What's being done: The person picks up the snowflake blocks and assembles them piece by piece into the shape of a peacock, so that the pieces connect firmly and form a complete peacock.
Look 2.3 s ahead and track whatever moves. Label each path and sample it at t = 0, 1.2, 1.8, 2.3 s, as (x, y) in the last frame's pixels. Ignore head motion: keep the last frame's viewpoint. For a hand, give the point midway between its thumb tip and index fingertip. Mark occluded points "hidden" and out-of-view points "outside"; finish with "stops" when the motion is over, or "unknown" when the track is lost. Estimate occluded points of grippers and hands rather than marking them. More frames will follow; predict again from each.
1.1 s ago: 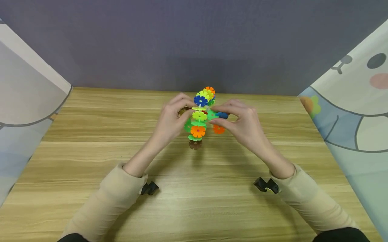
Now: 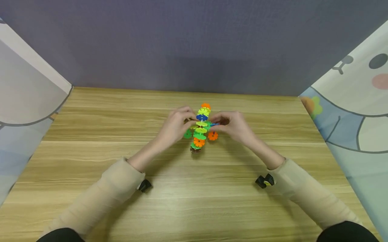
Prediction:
left hand: (197, 122) (185, 127) (182, 125) (192, 151)
right hand: (209, 125) (213, 129) (216, 125) (207, 150)

